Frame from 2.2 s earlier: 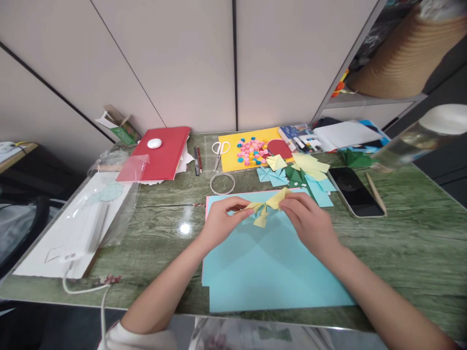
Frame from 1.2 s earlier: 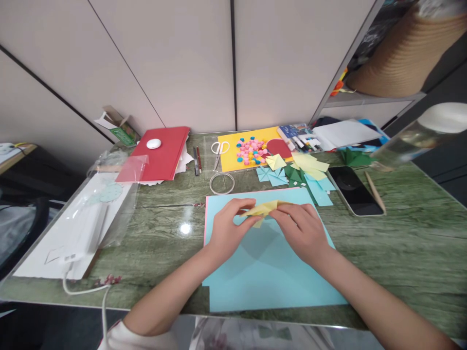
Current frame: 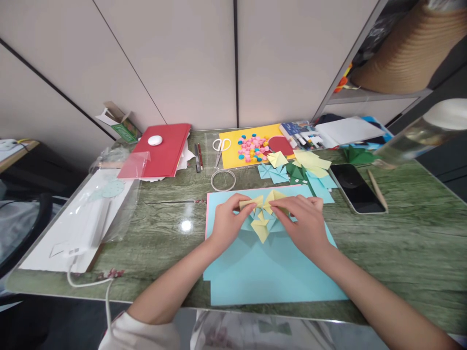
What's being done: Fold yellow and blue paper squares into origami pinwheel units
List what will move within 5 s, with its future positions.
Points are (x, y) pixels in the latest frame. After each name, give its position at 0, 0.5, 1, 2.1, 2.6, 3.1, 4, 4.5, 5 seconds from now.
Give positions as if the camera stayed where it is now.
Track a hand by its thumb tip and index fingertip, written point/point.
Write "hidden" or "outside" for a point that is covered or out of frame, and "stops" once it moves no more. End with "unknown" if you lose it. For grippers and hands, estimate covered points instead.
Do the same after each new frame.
left hand: (258, 205)/(255, 204) (257, 204)/(255, 197) (250, 208)/(262, 210) (254, 206)/(259, 196) (252, 206)/(261, 203) (255, 210)/(260, 196) (258, 212)/(263, 197) stops
right hand: (279, 207)/(276, 206) (277, 209)/(274, 212) (275, 212)/(271, 213) (278, 212)/(268, 212) (276, 213)/(266, 214) (274, 210)/(268, 210) (275, 210)/(268, 204) (275, 211)/(267, 205) (275, 212)/(265, 207)

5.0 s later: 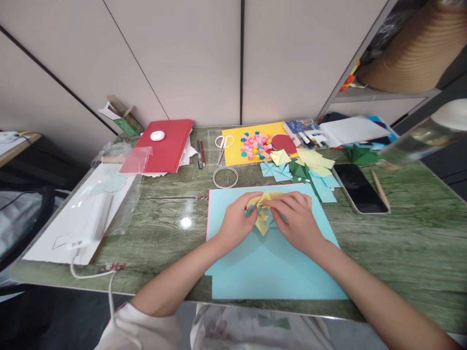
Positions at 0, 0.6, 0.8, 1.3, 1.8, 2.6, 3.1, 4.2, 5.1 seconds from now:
yellow and blue origami assembly: (263, 211) (263, 209) (263, 208) (263, 209) (265, 209) (267, 203) (268, 202) (265, 202) (263, 199)
left hand: (259, 210)/(267, 195) (257, 208)/(267, 198) (256, 207)/(266, 203) (257, 208)/(267, 206) (258, 209)/(268, 208) (257, 208)/(268, 209) (258, 209)/(265, 199) (262, 204)/(261, 197) (259, 204)/(252, 199)
right hand: (278, 210)/(268, 204) (279, 206)/(272, 201) (280, 206)/(273, 201) (279, 206)/(273, 201) (278, 206)/(272, 201) (280, 205)/(277, 203) (283, 206)/(281, 202) (282, 203)/(282, 201) (285, 202)/(285, 204)

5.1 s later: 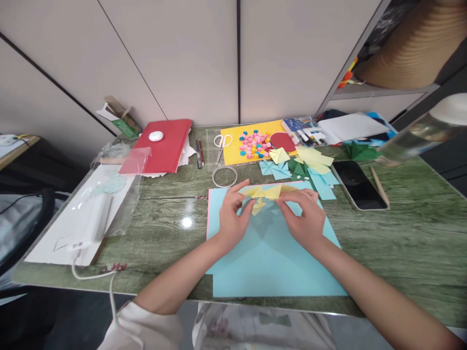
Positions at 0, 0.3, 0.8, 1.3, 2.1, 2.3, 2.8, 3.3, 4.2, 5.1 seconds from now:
left hand: (257, 202)/(251, 198) (256, 204)/(263, 195) (255, 200)/(263, 201) (256, 201)/(264, 198) (260, 206)/(265, 200) (261, 208)/(265, 201) (261, 209)/(266, 204) (265, 209)/(269, 199) (260, 202)/(263, 203) (263, 202)/(270, 194)
right hand: (284, 200)/(283, 202) (284, 200)/(284, 201) (284, 200)/(283, 202) (284, 202)/(278, 202) (283, 200)/(275, 201) (283, 201)/(275, 201) (283, 202)/(274, 203) (281, 205)/(274, 205) (278, 200)/(271, 199) (277, 199)/(272, 197)

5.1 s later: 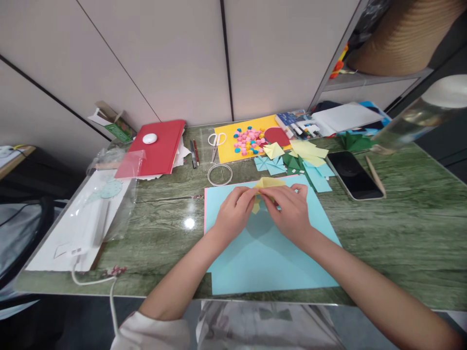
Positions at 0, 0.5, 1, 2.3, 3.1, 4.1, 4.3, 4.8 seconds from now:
yellow and blue origami assembly: (261, 191) (260, 191) (259, 191) (257, 194) (256, 198) (256, 201) stops
left hand: (255, 199)/(262, 190) (255, 198)/(261, 188) (253, 199)/(260, 189) (253, 195)/(250, 187) (254, 197)/(256, 191) stops

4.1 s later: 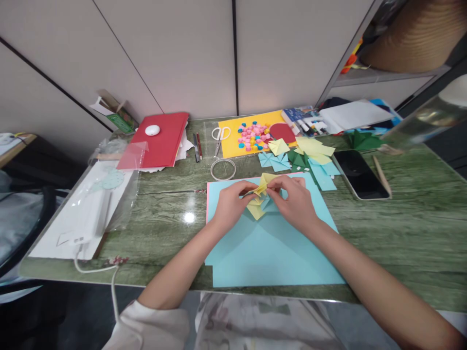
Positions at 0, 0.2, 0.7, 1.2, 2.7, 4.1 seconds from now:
yellow and blue origami assembly: (260, 196) (261, 197) (259, 199) (258, 200) (258, 200) (270, 203)
left hand: (260, 195)/(263, 190) (261, 197)/(264, 191) (258, 195)/(263, 190) (259, 196)/(265, 190) (258, 196)/(261, 190) (259, 206)/(269, 207)
right hand: (274, 189)/(273, 190) (273, 190)/(273, 184) (272, 191)/(267, 184) (271, 193)/(266, 186) (266, 194)/(264, 191) (286, 200)/(283, 204)

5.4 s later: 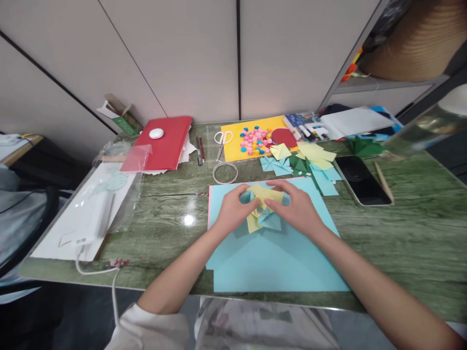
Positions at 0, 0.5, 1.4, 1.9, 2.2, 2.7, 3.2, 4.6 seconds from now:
left hand: (261, 199)/(261, 195) (263, 205)/(261, 187) (263, 203)/(262, 204) (266, 205)/(264, 202) (264, 205)/(266, 201) (266, 204)/(263, 203) (267, 205)/(268, 195) (269, 207)/(270, 196)
right hand: (272, 200)/(271, 187) (272, 199)/(275, 203) (272, 205)/(271, 206) (272, 204)/(277, 210) (272, 202)/(276, 206) (274, 203)/(275, 207) (273, 199)/(272, 198) (277, 200)/(271, 189)

